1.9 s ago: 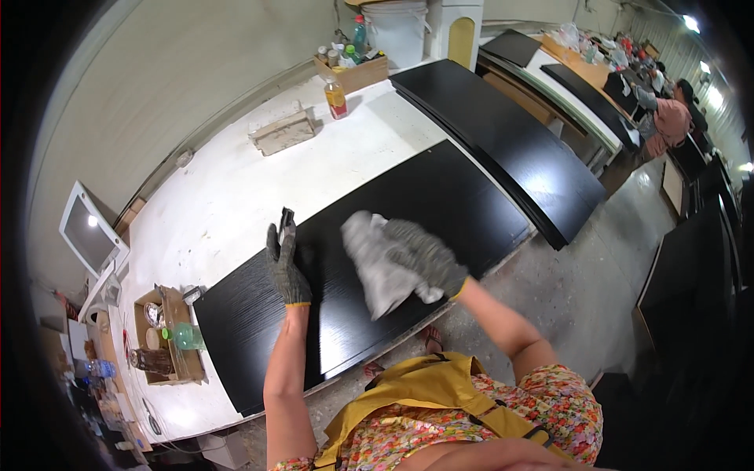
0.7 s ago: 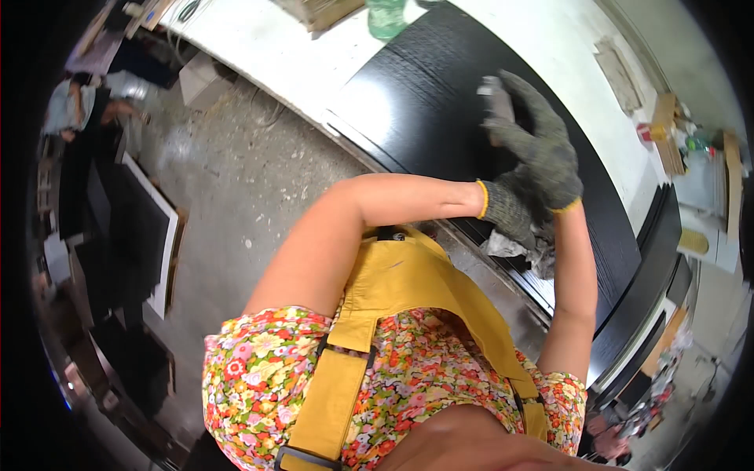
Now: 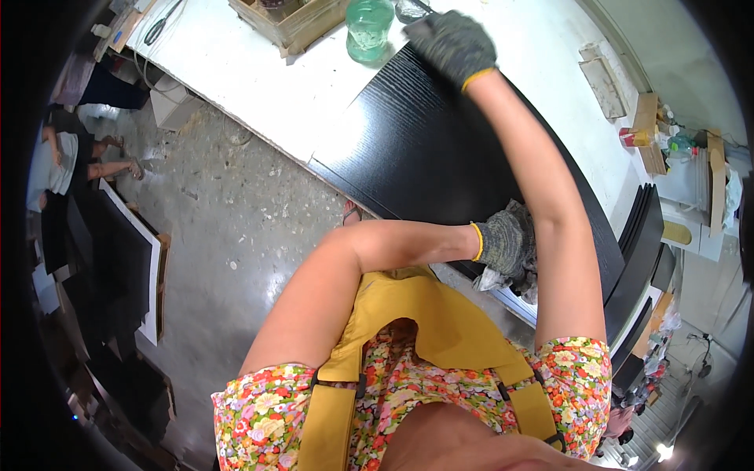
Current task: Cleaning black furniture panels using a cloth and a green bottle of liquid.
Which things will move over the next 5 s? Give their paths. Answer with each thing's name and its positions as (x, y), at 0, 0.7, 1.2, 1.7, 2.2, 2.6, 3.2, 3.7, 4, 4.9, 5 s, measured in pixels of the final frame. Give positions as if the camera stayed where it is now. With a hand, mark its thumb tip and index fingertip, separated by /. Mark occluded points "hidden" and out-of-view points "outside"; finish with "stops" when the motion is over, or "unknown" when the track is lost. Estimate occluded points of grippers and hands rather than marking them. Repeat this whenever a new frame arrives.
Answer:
grey-white cleaning cloth: (507, 268) (530, 214) (517, 255) (536, 260) (529, 257) (525, 254) (524, 246) (531, 255) (522, 240) (531, 201) (530, 204)
small grey sanding pad: (415, 29) (446, 36) (513, 90) (577, 165) (619, 247) (620, 251) (571, 337) (567, 335) (526, 305) (537, 304) (546, 311)
left hand: (528, 272)/(550, 249) (528, 267)/(541, 242) (523, 268)/(553, 222) (510, 261)/(542, 240) (503, 257)/(537, 240) (505, 256)/(535, 236) (499, 247)/(534, 228) (523, 258)/(554, 245) (522, 236)/(544, 230) (535, 204)/(550, 195) (539, 205)/(553, 197)
right hand: (412, 44)/(430, 35) (443, 25)/(466, 29) (515, 88)/(525, 94) (580, 167)/(583, 168) (624, 243)/(624, 250) (626, 258)/(626, 255) (571, 340)/(577, 333) (566, 336)/(572, 337) (519, 314)/(533, 308) (528, 310)/(537, 307) (544, 314)/(552, 317)

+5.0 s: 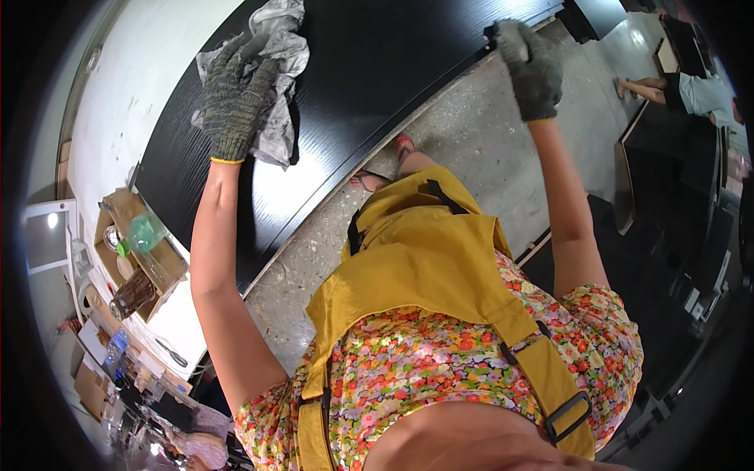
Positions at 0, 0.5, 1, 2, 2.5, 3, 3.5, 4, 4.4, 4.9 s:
grey-white cleaning cloth: (271, 77) (204, 159) (215, 181) (224, 137) (233, 142) (247, 183) (305, 249) (576, 26) (489, 53) (286, 246)
small grey sanding pad: (498, 38) (444, 76) (267, 269) (290, 210) (504, 66) (577, 45) (600, 119) (547, 223) (553, 209) (497, 113)
left hand: (272, 63)/(264, 40) (195, 157)/(187, 136) (204, 152)/(191, 134) (232, 136)/(214, 108) (245, 152)/(228, 115) (249, 206)/(241, 174) (297, 279)/(321, 267) (616, 36)/(617, 19) (515, 50)/(546, 56) (293, 270)/(308, 264)
right hand: (502, 42)/(513, 28) (454, 110)/(460, 63) (281, 287)/(261, 265) (306, 225)/(282, 205) (509, 100)/(502, 60) (581, 64)/(580, 31) (603, 130)/(605, 112) (552, 226)/(555, 216) (560, 214)/(566, 201) (506, 130)/(512, 105)

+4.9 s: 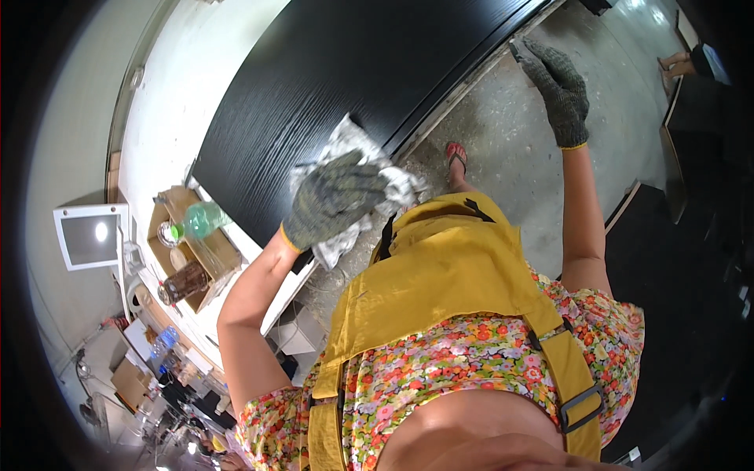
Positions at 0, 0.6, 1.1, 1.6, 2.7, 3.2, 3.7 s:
grey-white cleaning cloth: (359, 183) (289, 253) (398, 83) (243, 151) (241, 146) (254, 93) (317, 5)
small grey sanding pad: (518, 53) (524, 76) (548, 77) (392, 35) (379, 45) (331, 61) outside
black wood-grain furniture panel: (348, 82) (348, 82) (348, 82) (348, 82) (367, 83) (372, 70) (380, 57)
left hand: (366, 207)/(380, 200) (291, 239)/(287, 211) (416, 63)/(407, 48) (228, 140)/(219, 134) (226, 149)/(218, 135) (242, 86)/(236, 74) outside
right hand: (529, 64)/(527, 45) (533, 86)/(526, 67) (553, 76)/(545, 54) (389, 29)/(382, 14) (382, 41)/(371, 28) (340, 75)/(335, 52) (442, 1)/outside

